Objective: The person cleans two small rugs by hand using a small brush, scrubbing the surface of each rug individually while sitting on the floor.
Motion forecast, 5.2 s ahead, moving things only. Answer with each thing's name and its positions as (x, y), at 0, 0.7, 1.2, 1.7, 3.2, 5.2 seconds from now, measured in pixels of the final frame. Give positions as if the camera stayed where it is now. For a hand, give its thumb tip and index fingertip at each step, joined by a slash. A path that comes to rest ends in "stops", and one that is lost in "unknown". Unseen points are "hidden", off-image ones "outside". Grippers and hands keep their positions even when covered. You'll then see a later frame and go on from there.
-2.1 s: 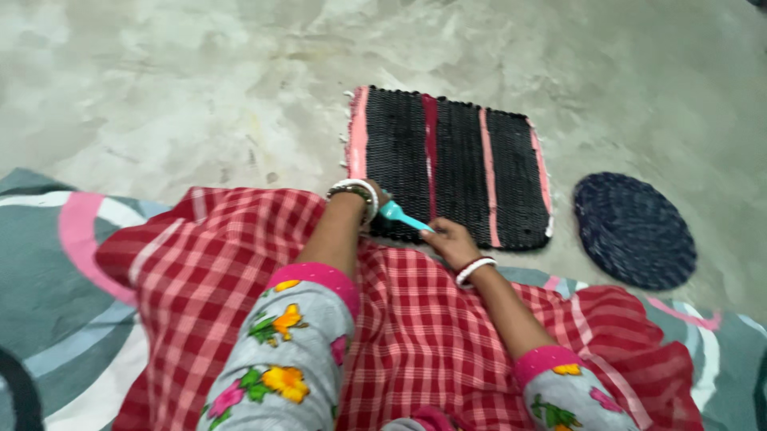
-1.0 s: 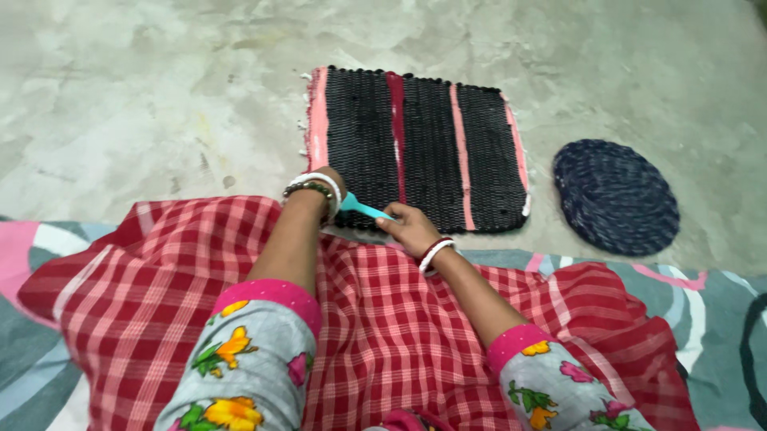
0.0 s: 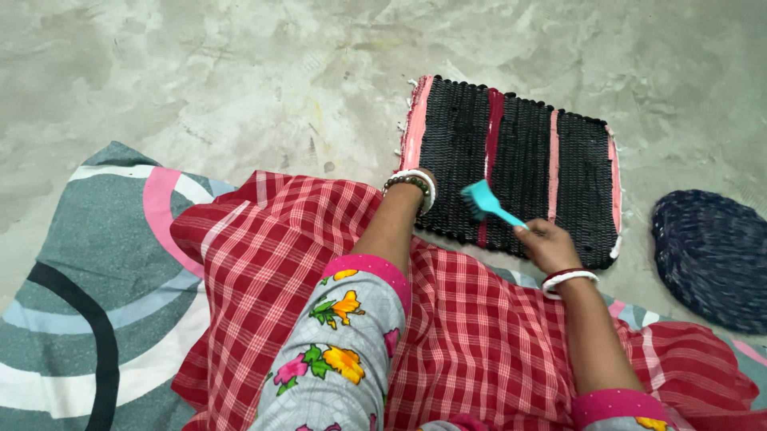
small turquoise scrub brush: (493, 207) (504, 228) (608, 256) (573, 214) (597, 250) (535, 198)
left hand: (427, 217)/(428, 208) (427, 218)/(428, 207) (427, 220)/(429, 207) (428, 220)/(430, 205) (446, 208)/(430, 202) unknown
right hand: (511, 230)/(511, 238) (539, 245)/(542, 256) (649, 270)/(646, 280) (596, 231)/(610, 225) (632, 266)/(639, 275) (556, 219)/(559, 229)

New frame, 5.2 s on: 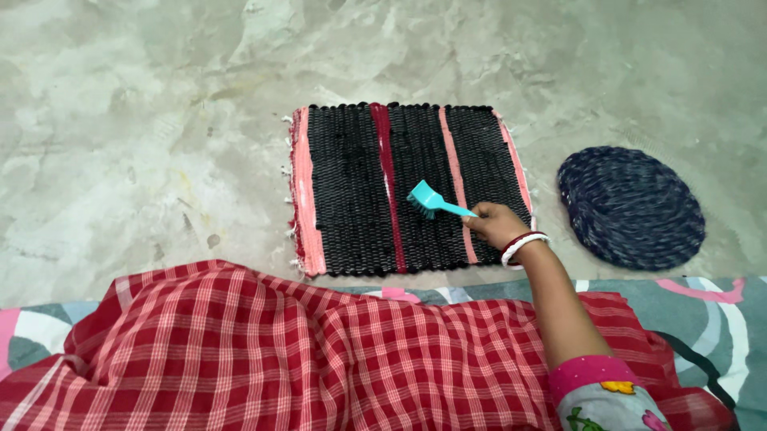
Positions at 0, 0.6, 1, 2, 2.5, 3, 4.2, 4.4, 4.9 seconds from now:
small turquoise scrub brush: (439, 204) (441, 206) (444, 206) (447, 207) (439, 206) (455, 208) (444, 186) (489, 186) (344, 171)
right hand: (464, 220)/(469, 229) (466, 222)/(472, 231) (471, 222)/(475, 230) (473, 224)/(479, 233) (465, 224)/(469, 232) (486, 227)/(489, 233) (468, 212)/(469, 217) (503, 205)/(501, 214) (374, 188)/(381, 194)

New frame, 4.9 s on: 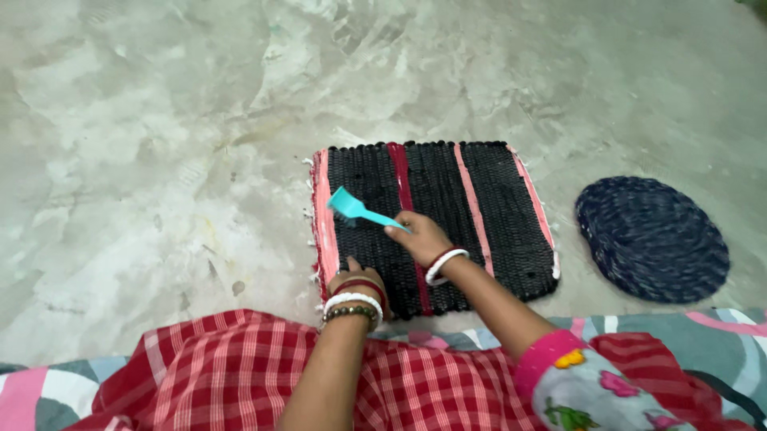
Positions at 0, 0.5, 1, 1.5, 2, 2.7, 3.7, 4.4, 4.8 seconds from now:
small turquoise scrub brush: (361, 212) (477, 185) (414, 178) (383, 165) (529, 167) (362, 192) (450, 190) (464, 199) (505, 198)
right hand: (391, 228)/(398, 233) (494, 210)/(496, 218) (436, 202)/(436, 212) (401, 185)/(402, 193) (534, 185)/(533, 192) (386, 214)/(386, 220) (471, 222)/(468, 222) (482, 226)/(482, 230) (509, 221)/(512, 228)

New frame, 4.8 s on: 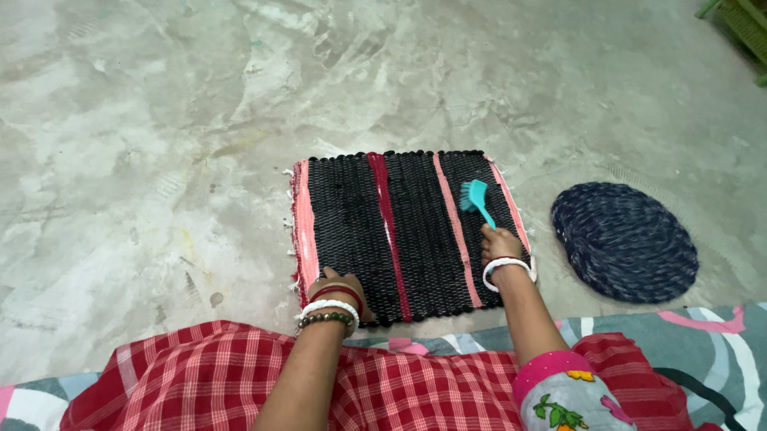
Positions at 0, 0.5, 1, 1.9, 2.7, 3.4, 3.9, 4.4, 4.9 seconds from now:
small turquoise scrub brush: (479, 204) (460, 198) (386, 255) (503, 221) (430, 243) (498, 229) (412, 280) (515, 260) (375, 249)
right hand: (483, 226)/(487, 233) (468, 221)/(470, 229) (407, 279)/(412, 285) (500, 240)/(501, 247) (455, 261)/(458, 271) (524, 251)/(528, 261) (443, 287)/(453, 296) (539, 269)/(550, 276) (408, 265)/(410, 269)

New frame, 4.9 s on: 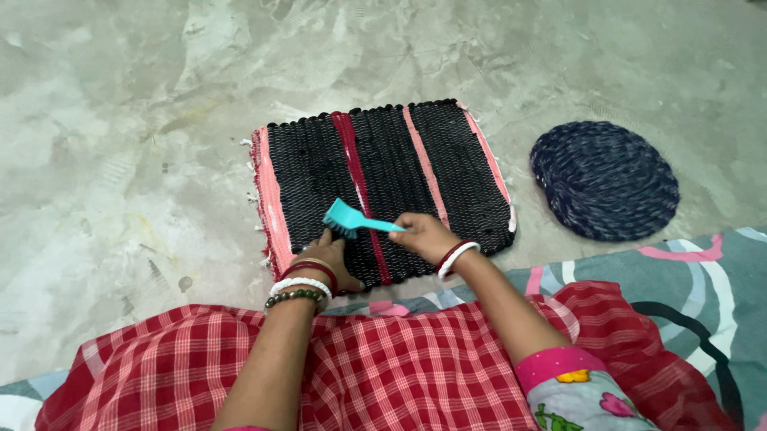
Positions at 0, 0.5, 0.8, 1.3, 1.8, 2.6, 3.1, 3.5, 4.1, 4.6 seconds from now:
small turquoise scrub brush: (358, 221) (424, 194) (470, 189) (335, 210) (353, 200) (356, 183) (346, 181) (461, 160) (321, 191) (428, 153)
right hand: (393, 235)/(396, 240) (452, 213)/(452, 218) (490, 207)/(492, 211) (368, 229)/(370, 229) (384, 217)/(385, 221) (381, 211)/(384, 207) (377, 204)/(376, 203) (465, 182)/(464, 185) (351, 212)/(352, 211) (441, 178)/(441, 181)

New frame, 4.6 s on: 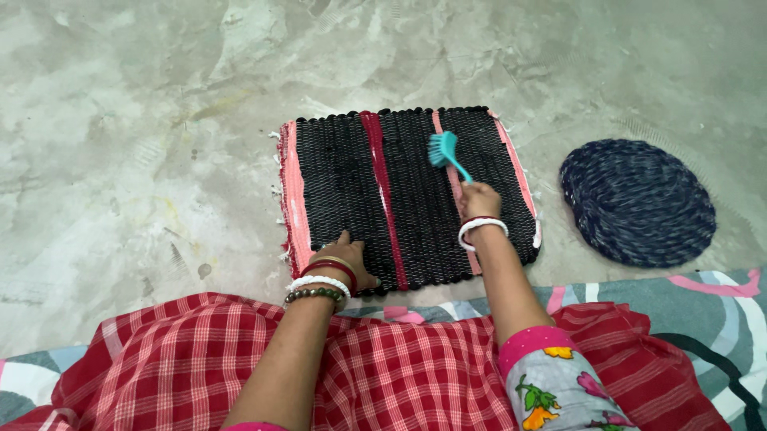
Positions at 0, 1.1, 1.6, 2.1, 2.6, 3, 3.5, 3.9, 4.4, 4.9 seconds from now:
small turquoise scrub brush: (449, 157) (431, 144) (398, 135) (326, 139) (461, 118) (498, 124) (339, 160) (453, 147) (462, 144) (364, 180)
right hand: (462, 183)/(460, 186) (442, 175)/(440, 173) (411, 169)/(412, 165) (357, 162)/(355, 159) (473, 145)/(474, 143) (495, 149)/(499, 146) (364, 185)/(364, 178) (475, 176)/(475, 173) (469, 175)/(471, 175) (395, 205)/(395, 206)

